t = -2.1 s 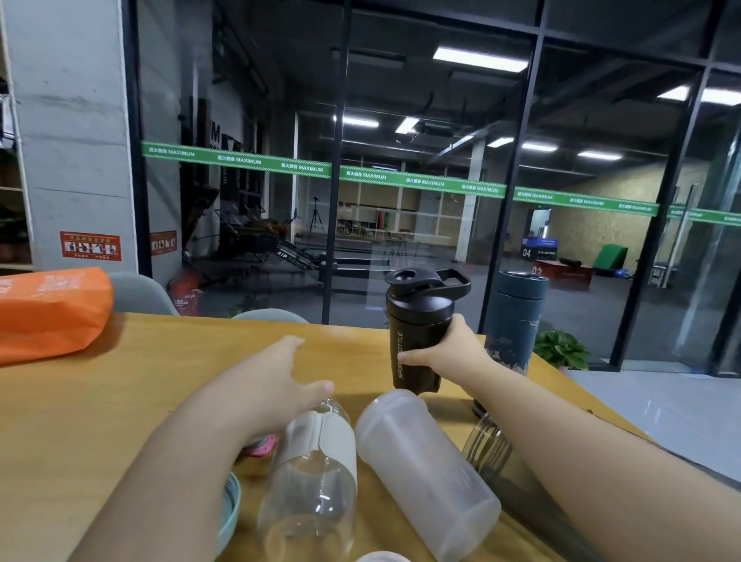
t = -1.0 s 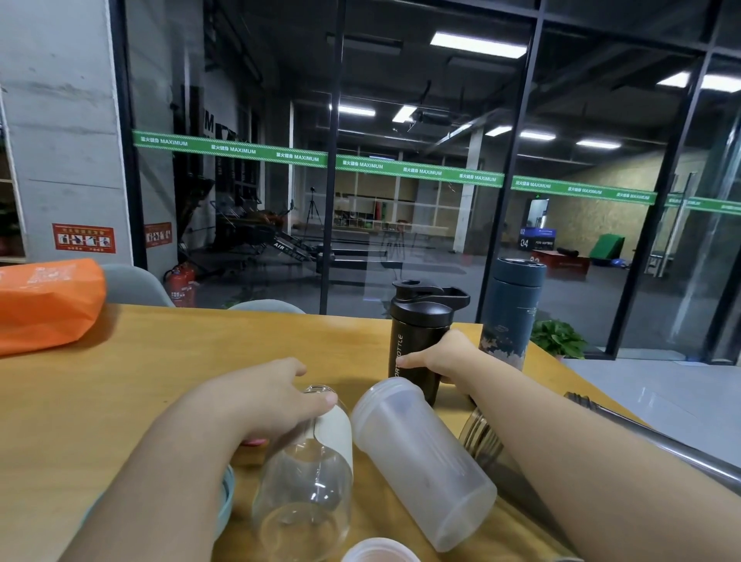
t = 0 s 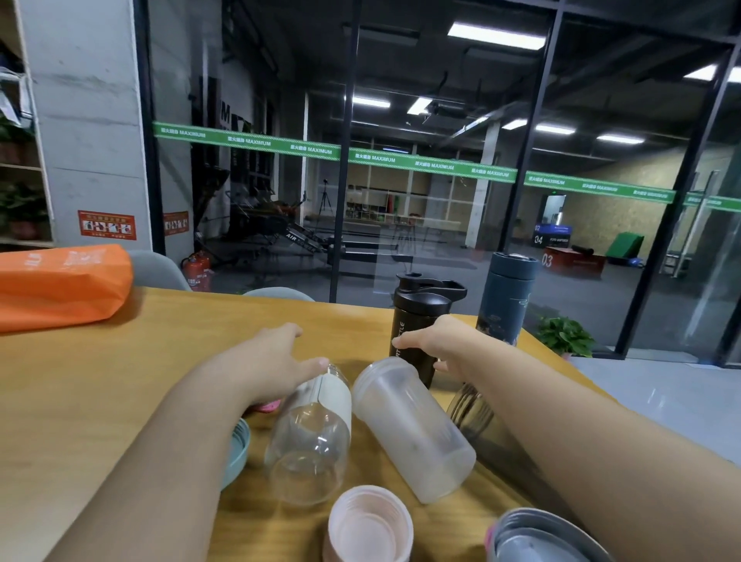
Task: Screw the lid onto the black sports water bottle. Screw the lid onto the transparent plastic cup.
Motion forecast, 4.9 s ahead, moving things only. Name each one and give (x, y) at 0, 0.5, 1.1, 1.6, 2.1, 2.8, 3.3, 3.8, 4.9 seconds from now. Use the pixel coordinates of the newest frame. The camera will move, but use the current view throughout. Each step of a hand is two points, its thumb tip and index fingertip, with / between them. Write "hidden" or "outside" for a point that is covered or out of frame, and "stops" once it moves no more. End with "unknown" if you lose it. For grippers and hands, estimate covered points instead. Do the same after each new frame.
translucent plastic cup: (413, 430) (413, 430) (403, 424) (406, 412) (413, 364) (444, 314) (455, 330) (444, 341) (472, 352)
mint green cup lid: (235, 454) (235, 454) (207, 470) (220, 450) (233, 396) (304, 357) (296, 339) (287, 327) (401, 329)
left hand: (331, 356)/(304, 323) (292, 478)/(281, 332) (249, 459)/(254, 349) (253, 431)/(259, 335) (253, 360)/(237, 297) (233, 345)/(318, 326) (220, 329)/(300, 335) (239, 320)/(297, 326) (417, 351)/(422, 291)
right hand: (393, 342)/(416, 330) (378, 380)/(390, 316) (369, 422)/(398, 342) (371, 404)/(414, 346) (380, 346)/(429, 316) (420, 361)/(475, 260) (446, 402)/(482, 295) (438, 411)/(463, 303) (456, 406)/(475, 308)

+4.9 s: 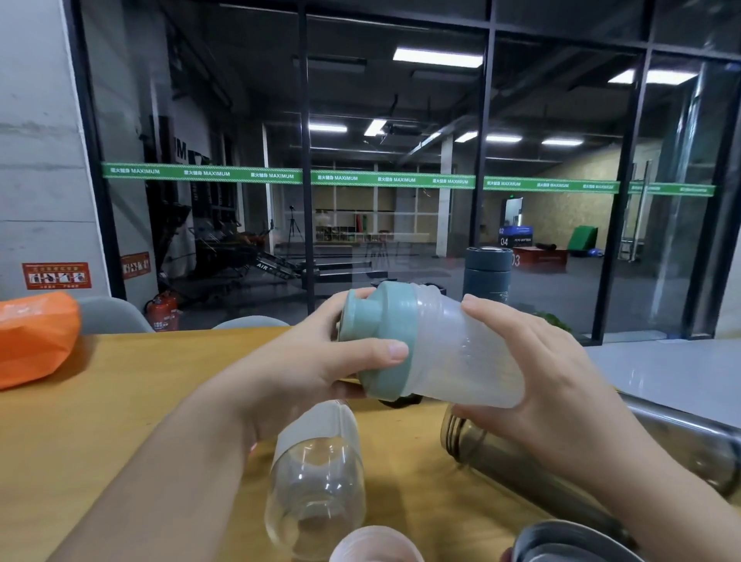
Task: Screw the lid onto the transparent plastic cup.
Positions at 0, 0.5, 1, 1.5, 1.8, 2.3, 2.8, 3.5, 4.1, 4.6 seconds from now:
translucent plastic cup: (463, 352) (461, 367) (458, 350) (429, 347) (422, 346) (441, 345) (429, 337) (433, 339) (416, 350) (421, 352)
mint green cup lid: (383, 337) (389, 348) (359, 339) (329, 339) (321, 340) (341, 324) (327, 322) (334, 323) (319, 330) (322, 329)
left hand: (403, 359)/(400, 292) (431, 359)/(401, 289) (399, 348)/(385, 296) (373, 329)/(364, 312) (356, 299)/(361, 317) (371, 346)/(370, 286) (365, 332)/(359, 298) (369, 344)/(358, 295) (360, 345)/(347, 308) (353, 341)/(352, 305)
right hand: (456, 416)/(460, 303) (453, 421)/(449, 315) (471, 420)/(492, 289) (467, 409)/(472, 303) (467, 408)/(473, 311) (516, 353)/(473, 340) (497, 375)/(466, 316) (499, 334)/(459, 338) (460, 406)/(466, 307) (496, 357)/(461, 392)

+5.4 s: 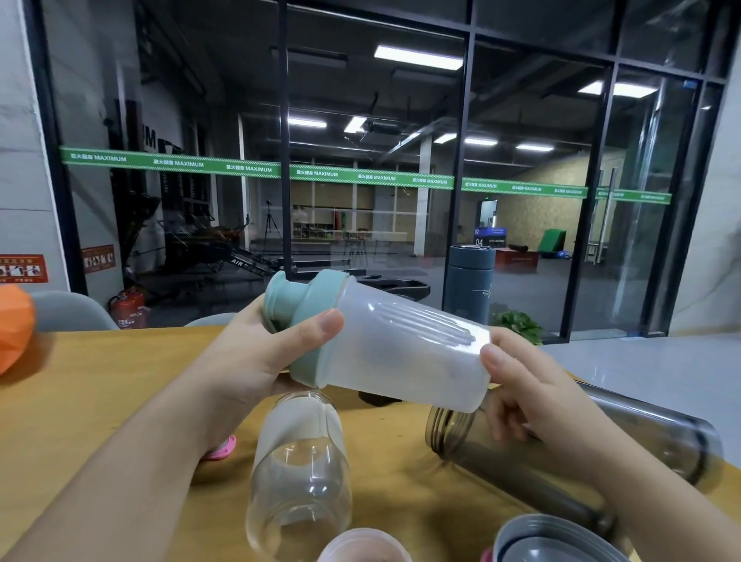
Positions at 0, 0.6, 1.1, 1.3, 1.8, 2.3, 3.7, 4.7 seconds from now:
translucent plastic cup: (408, 346) (400, 343) (399, 354) (400, 352) (395, 342) (401, 355) (393, 302) (296, 346)
mint green cup lid: (309, 323) (301, 324) (301, 329) (300, 328) (294, 324) (303, 329) (297, 287) (289, 285)
left hand: (346, 342)/(342, 304) (341, 337)/(329, 300) (323, 332)/(329, 307) (326, 333)/(332, 307) (321, 318)/(327, 299) (335, 322)/(334, 306) (333, 300)/(306, 254) (315, 305)/(272, 250)
right hand: (486, 357)/(449, 344) (441, 418)/(450, 312) (467, 381)/(436, 346) (479, 359)/(459, 387) (441, 423)/(451, 309) (472, 398)/(437, 357) (472, 370)/(492, 280) (484, 375)/(487, 340)

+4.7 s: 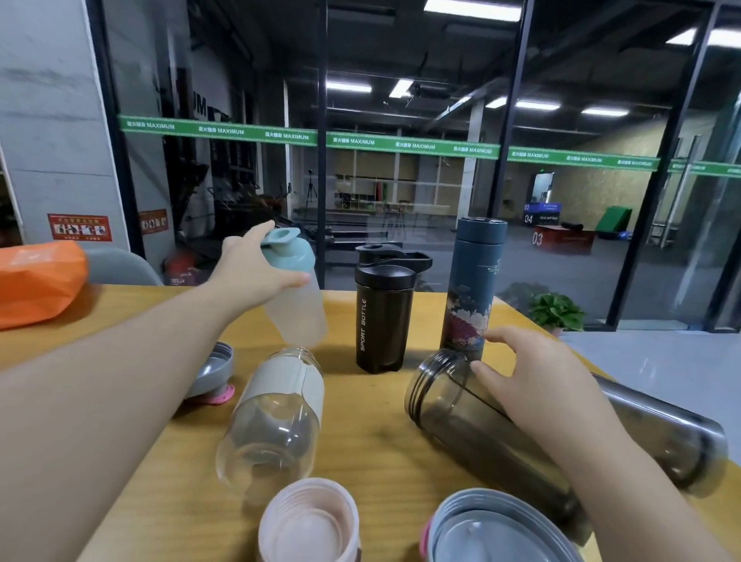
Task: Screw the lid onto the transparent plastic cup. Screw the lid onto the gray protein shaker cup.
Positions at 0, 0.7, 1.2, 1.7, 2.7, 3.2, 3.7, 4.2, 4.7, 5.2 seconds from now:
translucent plastic cup: (296, 311) (302, 327) (305, 327) (301, 325) (301, 325) (301, 325) (301, 325) hidden hidden hidden
mint green cup lid: (288, 250) (311, 273) (308, 272) (279, 263) stops
smoky gray protein shaker cup: (652, 429) (652, 429) (652, 429) (652, 429) (652, 429) (577, 416) (542, 331) (354, 229) hidden hidden
gray shaker lid with pink flip cap: (211, 373) (211, 373) (211, 373) (211, 373) (169, 373) (172, 345) (172, 293) (169, 265) (174, 305) (169, 310)
left hand: (310, 271)/(274, 216) (329, 296)/(303, 242) (320, 267)/(287, 238) (210, 351)/(183, 316) (174, 375)/(172, 369) (196, 361)/(201, 353) (207, 313)/(198, 284) (251, 326)/(248, 264) (300, 366)/(222, 292) (317, 384)/(230, 257)
right hand: (468, 352)/(479, 316) (470, 353)/(476, 318) (470, 351)/(478, 319) (467, 352)/(478, 324) (514, 379)/(526, 327) (535, 413)/(531, 337) (488, 342)/(510, 250) (398, 328)/(426, 202) (356, 346)/(340, 215) (342, 369)/(306, 246)

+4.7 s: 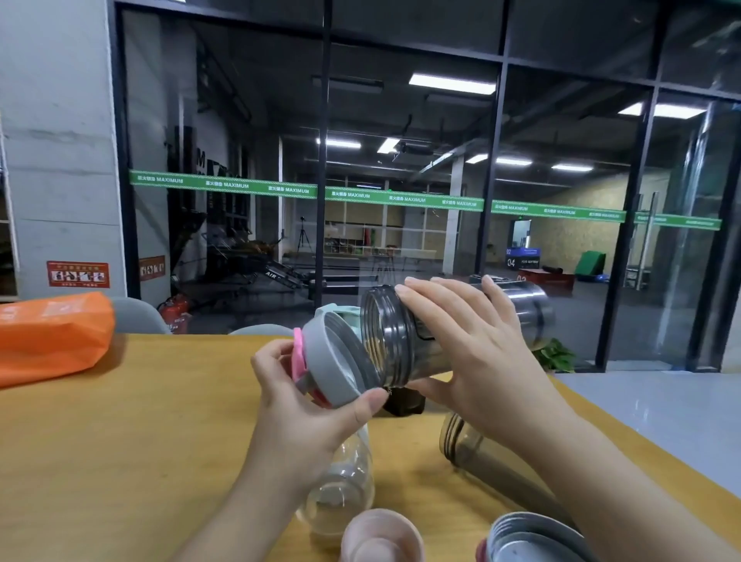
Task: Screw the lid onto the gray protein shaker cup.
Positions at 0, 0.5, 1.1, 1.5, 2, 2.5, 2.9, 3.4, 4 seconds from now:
smoky gray protein shaker cup: (456, 326) (450, 341) (419, 352) (427, 370) (424, 386) (429, 383) (438, 386) (427, 376) (427, 387)
gray shaker lid with pink flip cap: (333, 360) (342, 365) (313, 366) (313, 375) (318, 384) (320, 384) (331, 381) (316, 376) (322, 382)
left hand: (383, 405)/(315, 347) (405, 419)/(325, 319) (381, 402)/(312, 323) (369, 421)/(317, 331) (373, 435)/(320, 332) (365, 436)/(322, 329) (369, 440)/(325, 312) (344, 389)/(329, 319) (354, 399)/(340, 338)
right hand: (409, 389)/(403, 285) (399, 409)/(378, 310) (398, 418)/(394, 302) (485, 371)/(481, 309) (494, 383)/(473, 330) (503, 387)/(484, 320) (506, 360)/(473, 381) (499, 399)/(483, 320) (505, 364)/(458, 388)

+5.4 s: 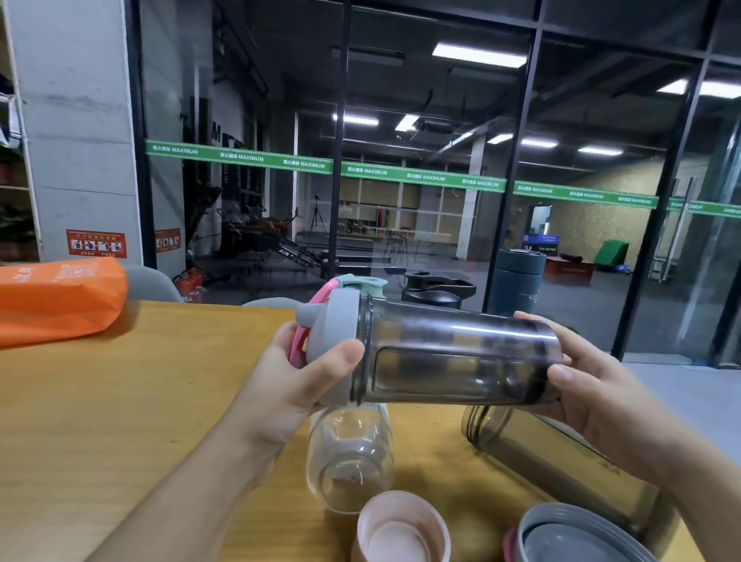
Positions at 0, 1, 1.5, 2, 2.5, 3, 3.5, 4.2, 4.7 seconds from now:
smoky gray protein shaker cup: (460, 355) (455, 357) (461, 362) (466, 367) (448, 352) (457, 362) (448, 351) (437, 360) (457, 364)
gray shaker lid with pink flip cap: (331, 343) (331, 350) (334, 348) (339, 350) (322, 345) (331, 346) (322, 344) (311, 347) (334, 346)
left hand: (360, 361)/(346, 304) (354, 347)/(352, 322) (361, 355)/(356, 309) (373, 369)/(355, 301) (338, 338)/(348, 317) (361, 359)/(350, 310) (342, 348)/(341, 311) (329, 338)/(337, 327) (368, 366)/(352, 295)
right hand: (542, 381)/(508, 322) (551, 418)/(509, 319) (552, 359)/(506, 356) (576, 365)/(520, 415) (523, 417)/(513, 298) (545, 348)/(523, 372) (520, 339)/(482, 351) (495, 410)/(506, 319) (544, 355)/(527, 389)

